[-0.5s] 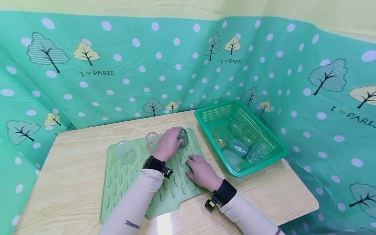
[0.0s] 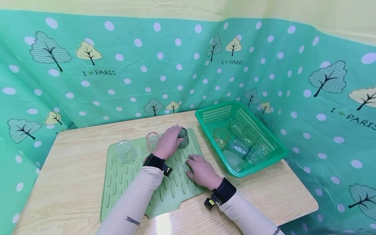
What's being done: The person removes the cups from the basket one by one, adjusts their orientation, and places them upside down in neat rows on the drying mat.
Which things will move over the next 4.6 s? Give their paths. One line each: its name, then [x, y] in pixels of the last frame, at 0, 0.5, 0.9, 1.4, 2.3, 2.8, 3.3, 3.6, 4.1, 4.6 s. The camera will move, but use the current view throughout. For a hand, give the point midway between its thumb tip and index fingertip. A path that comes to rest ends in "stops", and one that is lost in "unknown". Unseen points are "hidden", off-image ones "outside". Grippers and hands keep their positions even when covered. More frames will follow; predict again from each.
left hand: [180, 133] [167, 141] [148, 152] [143, 150] [137, 148] [137, 149] [137, 149] [133, 147] [127, 145] [125, 144]
right hand: [184, 168] [177, 156] [168, 146] [161, 144] [164, 141] [164, 142] [166, 140] [189, 119] [217, 136] [215, 137]

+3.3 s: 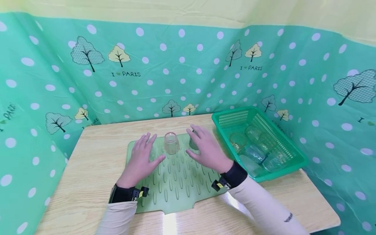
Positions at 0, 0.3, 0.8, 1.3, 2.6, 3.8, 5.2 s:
yellow glass cup: [238, 142] [238, 142] [238, 142] [235, 139] [235, 138] [216, 125] [175, 145]
left hand: [157, 146] [154, 144] [149, 142] [147, 141] [150, 142] [162, 142] [164, 139]
right hand: [185, 140] [209, 121] [234, 139] [232, 140] [231, 140] [219, 124] [181, 148]

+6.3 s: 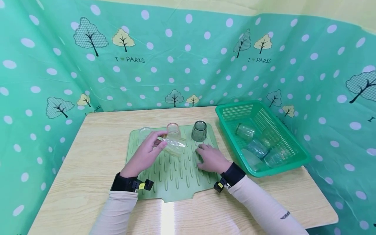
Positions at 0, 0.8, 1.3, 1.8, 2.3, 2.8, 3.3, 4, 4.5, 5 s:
yellow glass cup: [173, 146] [159, 150] [149, 151] [149, 153] [150, 153] [148, 153] hidden hidden hidden hidden
left hand: [164, 137] [157, 143] [149, 146] [149, 148] [152, 151] [150, 151] [159, 137] [168, 132] [171, 134] [172, 133]
right hand: [195, 158] [195, 160] [195, 160] [195, 160] [195, 160] [193, 155] [185, 137] [184, 133] [188, 134] [210, 123]

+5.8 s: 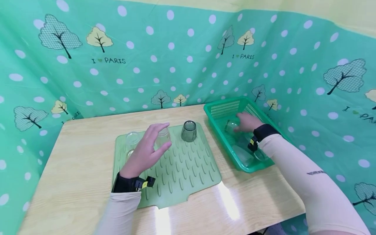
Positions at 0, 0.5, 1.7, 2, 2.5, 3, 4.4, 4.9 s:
light green glass cup: [233, 127] [232, 127] [229, 128] [228, 129] [229, 130] [230, 119] [179, 137] [165, 142]
left hand: [167, 134] [158, 130] [155, 133] [155, 133] [154, 133] [152, 134] [162, 136] [164, 137]
right hand: [234, 122] [233, 125] [233, 127] [233, 130] [230, 133] [233, 119] [181, 138] [170, 143]

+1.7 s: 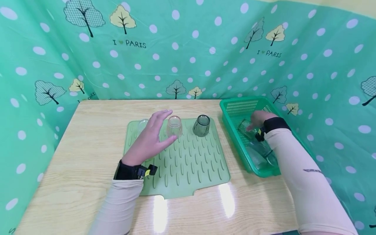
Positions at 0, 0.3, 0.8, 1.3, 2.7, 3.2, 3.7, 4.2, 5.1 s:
light green glass cup: [246, 127] [245, 129] [245, 130] [250, 119] [196, 132] [182, 135] [181, 134] [181, 138] [183, 149]
left hand: [172, 125] [172, 124] [170, 124] [169, 125] [178, 128] [181, 130] [181, 131] [181, 136] [184, 148]
right hand: [248, 127] [248, 131] [245, 133] [251, 119] [197, 132] [185, 136] [186, 136] [206, 159] [207, 161]

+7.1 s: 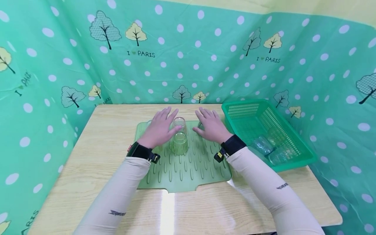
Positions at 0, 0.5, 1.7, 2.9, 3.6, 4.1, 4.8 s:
left hand: [177, 118] [174, 115] [188, 118] [187, 121] [187, 121] [187, 121] [197, 128]
right hand: [192, 120] [195, 116] [231, 113] [268, 132] [269, 129] [269, 128] [272, 132]

